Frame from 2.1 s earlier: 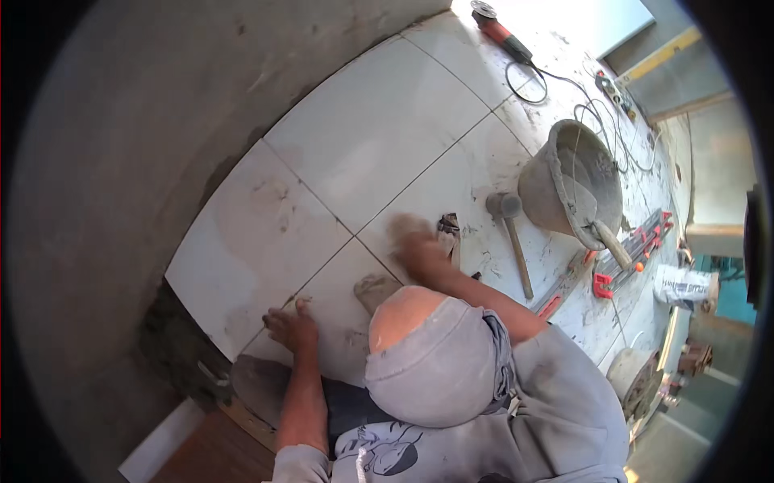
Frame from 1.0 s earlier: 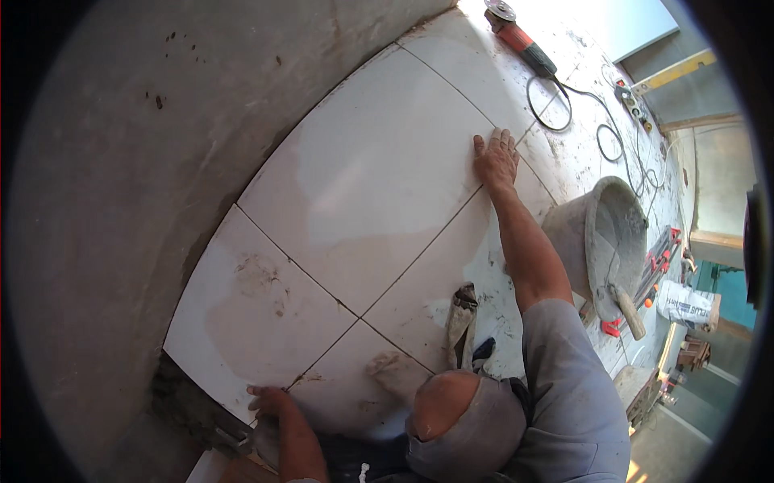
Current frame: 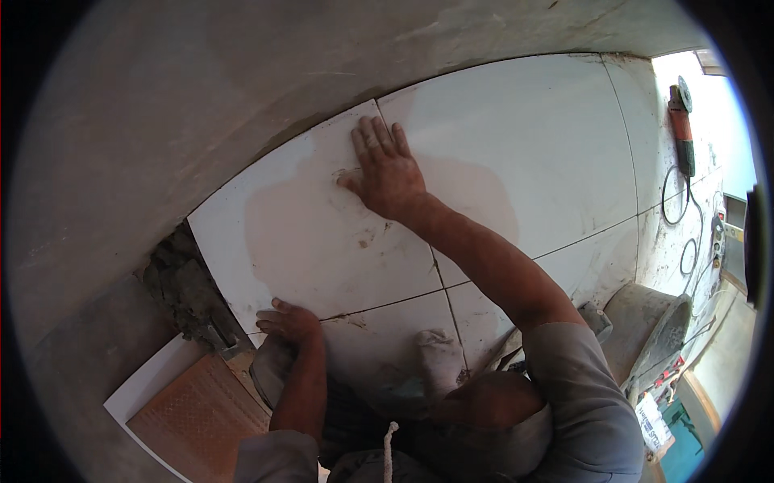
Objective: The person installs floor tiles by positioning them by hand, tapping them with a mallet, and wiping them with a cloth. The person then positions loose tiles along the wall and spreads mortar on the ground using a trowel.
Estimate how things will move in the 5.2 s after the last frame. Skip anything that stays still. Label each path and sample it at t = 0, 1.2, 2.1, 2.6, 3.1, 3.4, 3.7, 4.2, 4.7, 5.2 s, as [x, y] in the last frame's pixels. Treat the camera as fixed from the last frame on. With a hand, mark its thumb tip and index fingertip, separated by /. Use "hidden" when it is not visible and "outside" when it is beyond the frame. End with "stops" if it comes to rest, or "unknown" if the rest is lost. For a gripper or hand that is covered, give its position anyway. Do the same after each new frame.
rubber mallet with wooden handle: [593, 324] [593, 324] [600, 316] [475, 61] [309, 178] [344, 204] [377, 221] [582, 286] stops
left hand: [280, 302]/[260, 306] [329, 196]/[303, 170] [313, 198]/[285, 176] [300, 201]/[271, 180] [307, 203]/[278, 181] [307, 198]/[279, 177] [307, 199]/[280, 177] [306, 199]/[279, 177] [292, 198]/[268, 180] [251, 261]/[229, 249]
right hand: [343, 177]/[357, 127] [372, 199]/[383, 155] [581, 330]/[586, 329] [397, 237]/[395, 128] [307, 217]/[336, 217] [347, 243]/[363, 258] [387, 260]/[412, 263] [498, 230]/[537, 219] [310, 174]/[329, 126] [435, 189]/[472, 165]

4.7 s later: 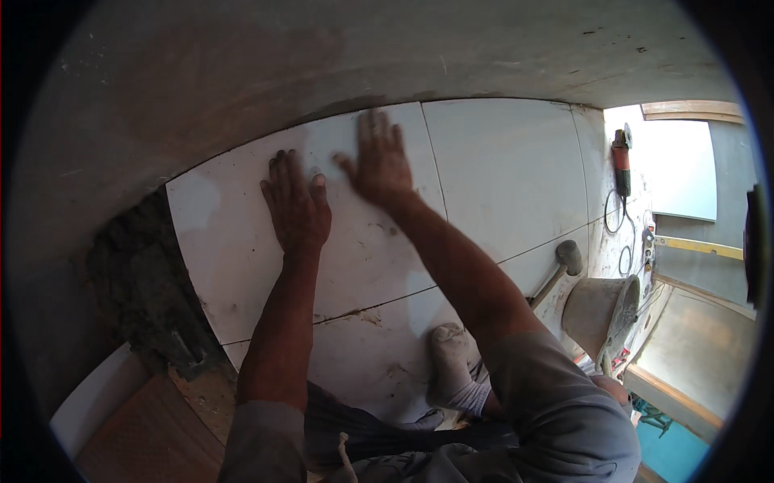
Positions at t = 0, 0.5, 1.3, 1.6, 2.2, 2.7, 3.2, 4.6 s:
dirty beige cloth with black trim: [522, 336] [522, 336] [522, 336] [522, 336] [522, 336] [522, 336] [522, 336] [571, 374]
left hand: [319, 176]/[294, 153] [237, 251]/[209, 234] [215, 299]/[208, 297] [201, 306]/[205, 301] [236, 321]/[227, 318] [225, 317]/[219, 320] [226, 358]/[225, 360] [193, 372]/[187, 363]
right hand: [338, 156]/[368, 114] [450, 190]/[482, 173] [452, 223]/[486, 212] [283, 272]/[297, 228] [299, 354]/[273, 332] [351, 365]/[337, 342] [601, 225]/[610, 220] [610, 369]/[609, 353]

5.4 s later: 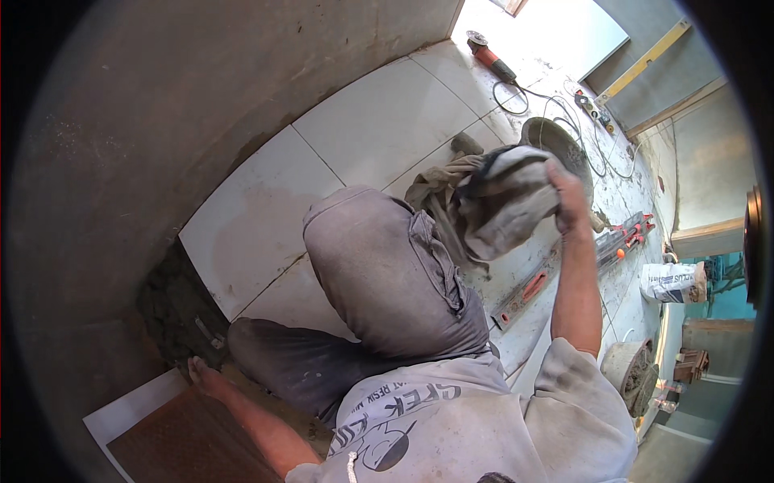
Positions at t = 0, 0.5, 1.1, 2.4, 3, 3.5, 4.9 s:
dirty beige cloth with black trim: [498, 199] [512, 152] [390, 140] [256, 237] [348, 229] [427, 166] [460, 232]
left hand: [194, 360]/[190, 357] [198, 354]/[191, 353] [272, 399]/[268, 409] [296, 405]/[293, 413] [259, 388]/[257, 394] [237, 374]/[238, 381] [169, 206]/[176, 224]
right hand: [551, 160]/[537, 168] [587, 86]/[560, 78] [382, 140]/[396, 120] [230, 264]/[220, 261] [363, 272]/[353, 270] [462, 224]/[461, 216] [497, 130]/[500, 135]

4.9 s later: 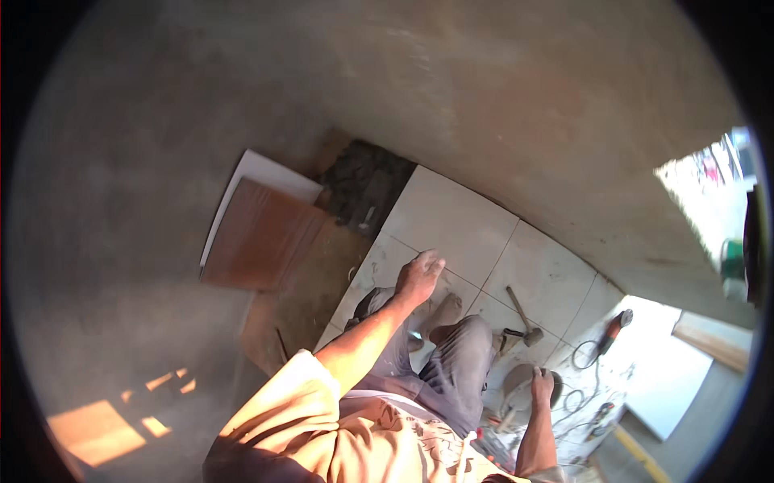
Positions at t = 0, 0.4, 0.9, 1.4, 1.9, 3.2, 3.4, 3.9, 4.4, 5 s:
left hand: [440, 263]/[432, 253] [382, 314]/[384, 288] [258, 333]/[241, 309] [300, 419]/[306, 420] [301, 388]/[307, 386] [317, 440]/[325, 435] [295, 409]/[303, 402] [314, 408]/[321, 399] [312, 399]/[317, 390] [320, 389]/[324, 377]
right hand: [532, 363]/[534, 363] [347, 315]/[352, 286] [232, 281]/[240, 300] [397, 261]/[412, 256] [294, 210]/[306, 204] [189, 284]/[195, 275] [169, 345]/[170, 335] [163, 351]/[163, 347] stops

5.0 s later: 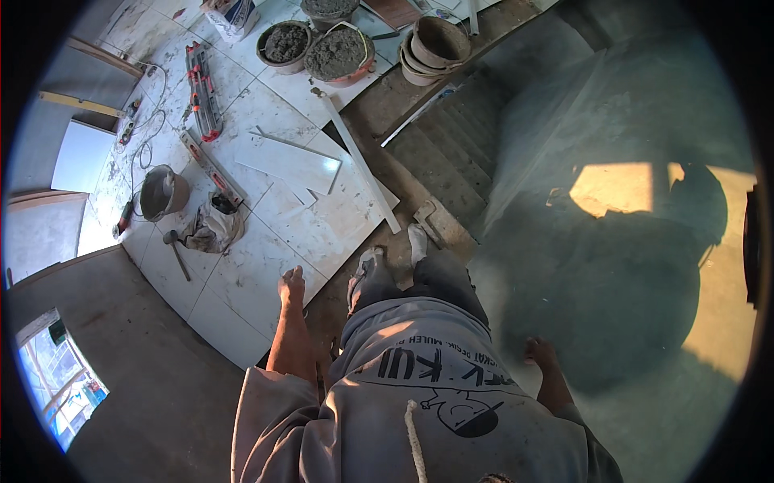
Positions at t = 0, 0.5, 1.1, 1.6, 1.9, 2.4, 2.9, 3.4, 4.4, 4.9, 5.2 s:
left hand: [297, 267]/[299, 271] [327, 246]/[327, 251] [341, 256]/[345, 260] [324, 267]/[328, 271] [337, 261]/[342, 269] [353, 256]/[356, 262] [389, 288]/[384, 289] [417, 322]/[419, 320] [434, 346]/[435, 345] [432, 344]/[434, 340] [438, 325]/[440, 321]
right hand: [530, 339]/[529, 345] [538, 322]/[541, 319] [570, 283]/[571, 283] [570, 281]/[571, 281] [571, 274]/[573, 276] [567, 268]/[568, 271] [549, 133]/[549, 137] [493, 140]/[494, 142] [413, 165]/[414, 160] [400, 159]/[403, 153] [398, 148]/[399, 143]

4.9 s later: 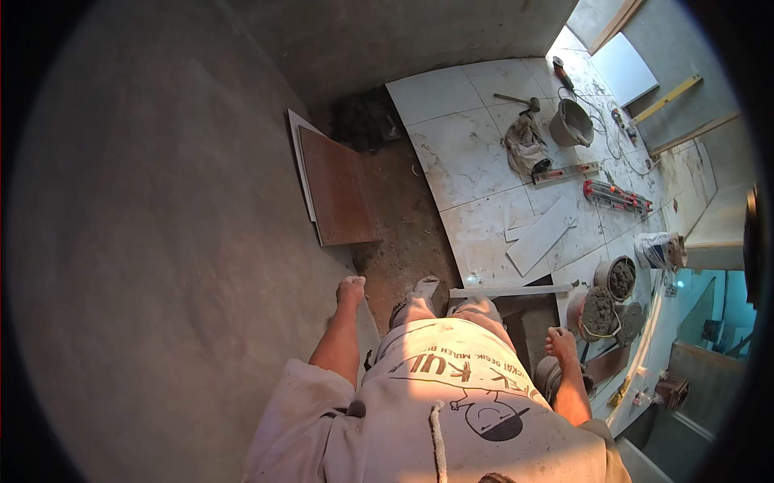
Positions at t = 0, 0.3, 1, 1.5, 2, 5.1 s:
left hand: [361, 278]/[358, 281] [375, 293]/[372, 295] [382, 329]/[379, 330] [405, 301]/[403, 302] [655, 417]/[645, 403] unknown
right hand: [550, 329]/[548, 332] [554, 330]/[552, 332] [556, 315]/[555, 318] [550, 327]/[549, 332] [544, 326]/[544, 330] [705, 291]/[717, 265]

